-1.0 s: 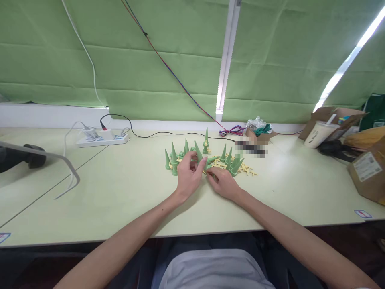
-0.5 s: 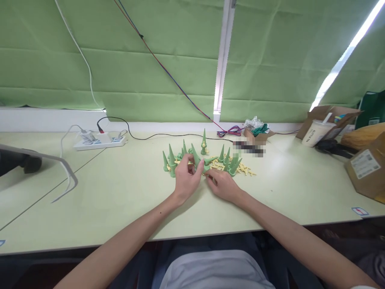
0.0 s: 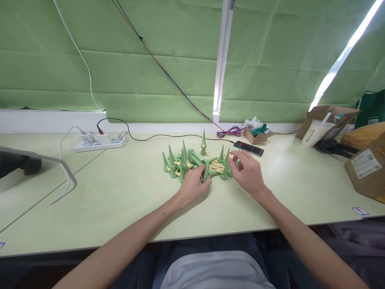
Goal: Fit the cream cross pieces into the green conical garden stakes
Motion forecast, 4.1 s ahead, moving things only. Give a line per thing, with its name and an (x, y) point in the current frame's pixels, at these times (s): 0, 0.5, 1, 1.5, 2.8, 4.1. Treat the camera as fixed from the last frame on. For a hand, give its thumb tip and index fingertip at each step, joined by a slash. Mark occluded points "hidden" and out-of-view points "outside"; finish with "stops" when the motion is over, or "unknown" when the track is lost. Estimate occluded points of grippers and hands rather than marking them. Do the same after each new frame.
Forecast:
green conical stake: (206, 173) (209, 177) stops
green conical stake with cream cross piece: (225, 170) (225, 170) (225, 170) (221, 169) (213, 147) (209, 150)
left hand: (209, 176)/(202, 179) (210, 181)/(205, 183) stops
right hand: (231, 159)/(228, 155) (227, 162)/(229, 161) (222, 160)/(224, 163) (220, 155)/(228, 164) (212, 136)/(215, 144) (215, 158)/(215, 161)

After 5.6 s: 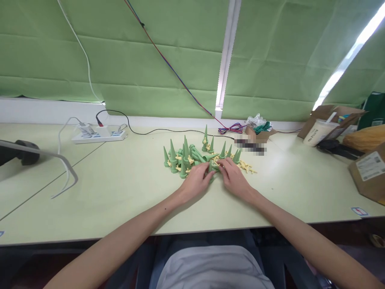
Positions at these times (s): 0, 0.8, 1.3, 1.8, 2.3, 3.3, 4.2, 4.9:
left hand: (214, 170)/(209, 177) (216, 172)/(210, 171) (215, 171)/(216, 168) (216, 171)/(217, 175) (215, 170)/(216, 174) (214, 168)/(211, 158) (214, 170)/(208, 178) (216, 166)/(206, 175)
right hand: (221, 167)/(215, 165) (223, 165)/(217, 166) (223, 166)/(218, 166) (224, 167)/(218, 167) (220, 170)/(218, 167) (223, 165)/(223, 171) (221, 167)/(220, 171) (219, 169)/(220, 175)

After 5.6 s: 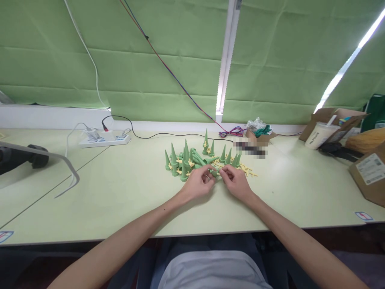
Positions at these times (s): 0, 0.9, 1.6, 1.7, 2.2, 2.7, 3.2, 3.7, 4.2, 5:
green conical stake: (216, 173) (218, 174) (217, 173) (218, 173) (216, 172) (219, 171) (219, 174) (217, 170) (216, 171) (221, 180)
left hand: (215, 180)/(218, 174) (217, 168)/(213, 182) (220, 179)/(212, 181) (219, 179)/(212, 181) (218, 178)/(216, 173) (214, 165)/(215, 183) (220, 173)/(216, 185) (220, 180)/(216, 179) (217, 174)/(215, 171) (222, 177)/(216, 182)

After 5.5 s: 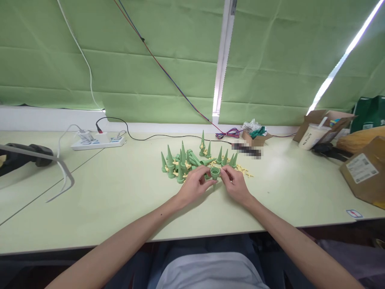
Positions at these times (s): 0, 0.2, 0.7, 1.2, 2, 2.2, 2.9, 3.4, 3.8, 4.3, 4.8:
green conical stake: (215, 174) (215, 173) (218, 169) (218, 176) (215, 172) (214, 172) (215, 173) (217, 179) (218, 181) (215, 176) (213, 174)
left hand: (217, 181)/(212, 178) (217, 180)/(212, 175) (211, 167)/(215, 187) (215, 174)/(213, 187) (215, 179)/(214, 180) (214, 178)/(215, 176) (214, 170)/(214, 187) (217, 176)/(211, 187) (219, 180)/(213, 185) (217, 183)/(210, 182) (213, 179)/(214, 173)

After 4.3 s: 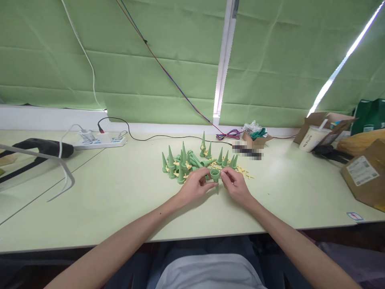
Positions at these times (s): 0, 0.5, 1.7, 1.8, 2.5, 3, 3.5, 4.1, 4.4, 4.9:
left hand: (218, 184)/(210, 183) (213, 180)/(215, 174) (217, 177)/(215, 181) (218, 179)/(215, 179) (215, 179)/(214, 178) (214, 176)/(211, 175) (212, 169)/(214, 191) (215, 174)/(213, 188) (217, 178)/(212, 186) (216, 181)/(209, 184)

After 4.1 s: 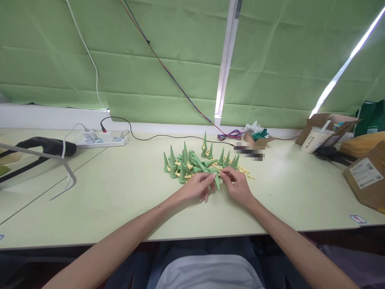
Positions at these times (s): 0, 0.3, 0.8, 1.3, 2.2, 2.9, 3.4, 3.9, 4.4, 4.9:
left hand: (217, 174)/(215, 188) (219, 178)/(213, 186) (217, 181)/(210, 184) (216, 181)/(214, 179) (213, 166)/(215, 187) (218, 178)/(214, 186) (218, 180)/(214, 182) (216, 181)/(220, 180) (214, 184)/(221, 180) (219, 186)/(223, 180)

